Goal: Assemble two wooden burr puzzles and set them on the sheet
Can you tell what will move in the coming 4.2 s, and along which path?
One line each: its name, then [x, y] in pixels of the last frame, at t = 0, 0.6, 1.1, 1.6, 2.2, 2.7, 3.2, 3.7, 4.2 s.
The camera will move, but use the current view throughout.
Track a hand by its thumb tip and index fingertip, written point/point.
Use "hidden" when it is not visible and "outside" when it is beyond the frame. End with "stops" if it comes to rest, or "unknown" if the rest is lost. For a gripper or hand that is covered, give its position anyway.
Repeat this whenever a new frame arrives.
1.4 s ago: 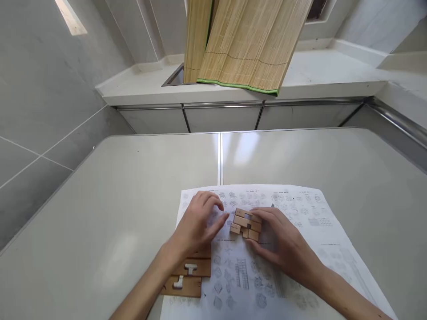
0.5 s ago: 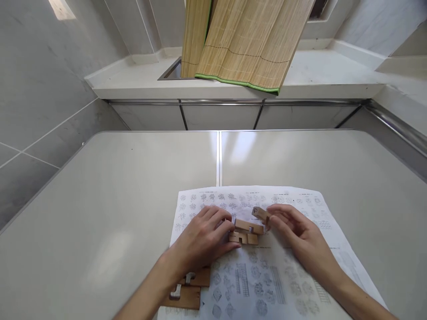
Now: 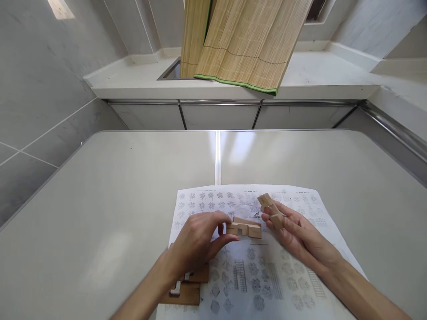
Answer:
light wooden notched block marked 3: [272, 210] [264, 231] [260, 233] [250, 244] [248, 244] [247, 242] [247, 240] [235, 223] [232, 218]
light wooden notched block marked 1: [244, 230] [243, 229] [249, 252] [246, 248] [246, 249] [246, 250] [246, 253] [237, 234] [234, 229]
light wooden notched block marked 2: [246, 222] [246, 222] [246, 222] [246, 222] [246, 222] [246, 222] [246, 222] [246, 222] [253, 228]
left hand: [239, 239]/[230, 228] [242, 238]/[233, 234] [260, 282]/[257, 223] [263, 279]/[252, 224] [263, 281]/[253, 225] [264, 283]/[254, 227] [264, 289]/[262, 233] [256, 256]/[242, 213] [253, 246]/[238, 208]
right hand: [279, 216]/[261, 200] [271, 247]/[261, 236] [270, 248]/[256, 233] [258, 252]/[257, 240] [258, 249]/[256, 240] [261, 249]/[258, 239] [259, 249]/[257, 239] [258, 234]/[255, 220] [260, 232]/[257, 227]

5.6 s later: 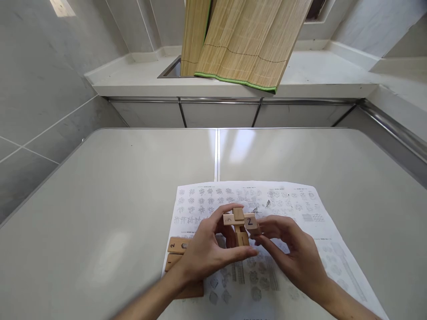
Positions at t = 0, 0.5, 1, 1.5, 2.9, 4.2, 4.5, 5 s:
light wooden notched block marked 3: [235, 220] [239, 222] [238, 221] [238, 222] [243, 228] [247, 243] [245, 244] [248, 238]
light wooden notched block marked 1: [240, 229] [242, 231] [242, 231] [243, 233] [247, 238] [252, 240] [253, 240] [253, 233]
light wooden notched block marked 2: [252, 224] [258, 231] [257, 228] [256, 228] [256, 237] [256, 250] [255, 252] [257, 241]
left hand: [260, 254]/[246, 210] [260, 261]/[248, 213] [260, 259]/[248, 214] [261, 260]/[249, 215] [260, 263]/[251, 214] [265, 276]/[261, 225] [261, 265]/[261, 227] [258, 259]/[257, 220]
right hand: [259, 236]/[260, 224] [257, 240]/[263, 224] [258, 240]/[265, 228] [259, 241]/[260, 224] [261, 236]/[249, 211] [264, 240]/[255, 245] [262, 236]/[262, 253] [263, 223]/[266, 247]

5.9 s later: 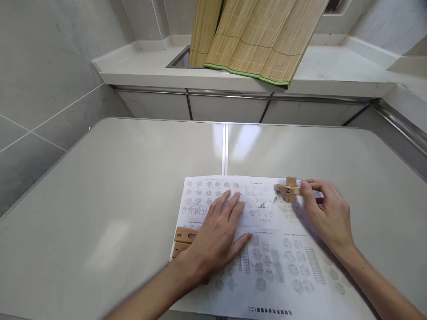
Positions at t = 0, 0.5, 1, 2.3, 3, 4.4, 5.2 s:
flat brown slotted plank marked 2: [187, 236] [187, 236] [187, 236] [187, 236] [204, 242] [247, 196] [251, 192]
flat brown slotted plank marked 1: [180, 249] [180, 249] [180, 249] hidden [196, 254] [244, 207] [248, 208]
flat brown notched plank marked 3: hidden [199, 278] [199, 278] [199, 278] [192, 274] [246, 219] [246, 231]
left hand: [251, 235]/[248, 206] [248, 222]/[234, 226] [240, 216]/[229, 229] [246, 224]/[233, 233] [202, 271]/[207, 234] [243, 203]/[241, 200] [241, 197]/[243, 200]

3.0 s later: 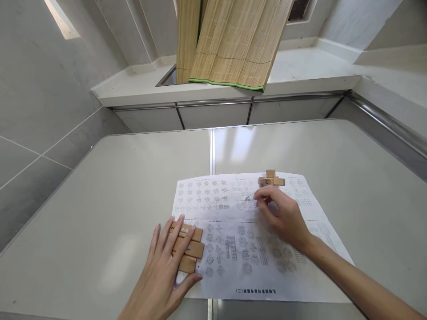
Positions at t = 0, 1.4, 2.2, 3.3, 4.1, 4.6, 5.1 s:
flat brown slotted plank marked 2: [187, 232] [224, 190] [225, 187] [218, 182] [220, 182] [226, 187] [226, 189]
flat brown slotted plank marked 1: [186, 247] [227, 201] [229, 201] [245, 194] [255, 196] [250, 200] [250, 202]
flat brown notched plank marked 3: [181, 262] [227, 211] [233, 222] stops
left hand: [194, 263]/[195, 228] [228, 199]/[226, 197] [225, 194]/[227, 197] [218, 187]/[222, 188] [221, 189]/[224, 188] [226, 196]/[230, 195] [229, 197]/[229, 201]
right hand: [262, 200]/[257, 203] [243, 220]/[237, 208] [243, 215]/[235, 207] [254, 197]/[253, 197] [256, 197]/[258, 205] [248, 204]/[243, 199] [249, 205]/[248, 213]

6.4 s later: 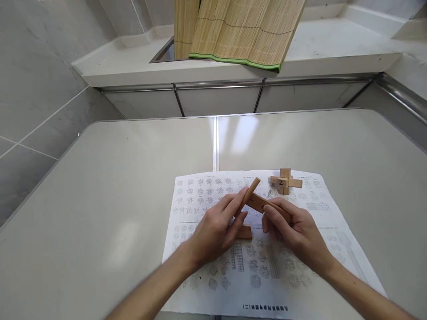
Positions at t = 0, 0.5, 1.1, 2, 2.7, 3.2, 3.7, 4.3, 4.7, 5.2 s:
flat brown slotted plank marked 2: [247, 196] [256, 202] [262, 207] [252, 197] [259, 204] [236, 187] [231, 184] stops
flat brown slotted plank marked 1: [267, 207] [262, 207] [261, 209] [258, 208] [257, 205] [241, 195] [237, 190] stops
flat brown notched plank marked 3: [242, 233] [242, 233] [242, 233] [242, 233] [242, 233] [242, 233] [236, 234] [241, 233] [255, 228] [256, 224]
left hand: [244, 215]/[255, 184] [251, 220]/[258, 193] [252, 222]/[262, 198] [252, 220]/[252, 191] [251, 222]/[265, 200] [233, 202]/[238, 182] [230, 195]/[231, 178] stops
right hand: [264, 207]/[262, 218] [256, 212]/[255, 222] [254, 216]/[255, 226] [258, 213]/[250, 222] [258, 212]/[255, 225] [250, 231]/[246, 222] [247, 235]/[236, 228] [250, 235]/[243, 235] [252, 229]/[259, 235] [254, 224]/[246, 225]

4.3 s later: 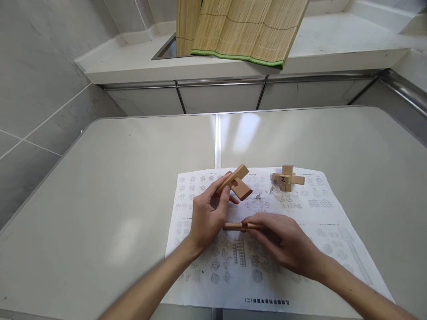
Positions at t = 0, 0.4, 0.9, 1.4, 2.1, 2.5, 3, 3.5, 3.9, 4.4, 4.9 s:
flat brown slotted plank marked 2: [233, 179] [234, 180] [234, 180] [236, 180] [234, 180] [257, 197] [257, 197] [264, 202] [264, 211] [257, 205] [230, 183]
flat brown slotted plank marked 1: [238, 185] [240, 187] [240, 187] [241, 189] [239, 186] [259, 208] [263, 215] [266, 243] [267, 246] [259, 252] [246, 210]
flat brown notched plank marked 3: [243, 227] [257, 222] [258, 218] [259, 215] [260, 209] [279, 207] [280, 213] [276, 228] [272, 228] [270, 231] [274, 238]
left hand: [232, 189]/[233, 175] [232, 189]/[233, 174] [232, 190]/[234, 175] [233, 191]/[235, 176] [232, 189]/[234, 174] [244, 209]/[257, 191] [242, 211]/[256, 190] [250, 213]/[267, 198] [258, 223]/[269, 206] [258, 213]/[257, 204] [231, 187]/[228, 180]
right hand: [251, 230]/[245, 229] [253, 224]/[261, 229] [255, 219]/[247, 220] [257, 217]/[258, 225] [261, 210]/[251, 211] [268, 211]/[260, 213] [260, 212]/[257, 221] [261, 237]/[262, 249] [256, 238]/[261, 245] [253, 252]/[265, 257] [265, 281]/[253, 256]

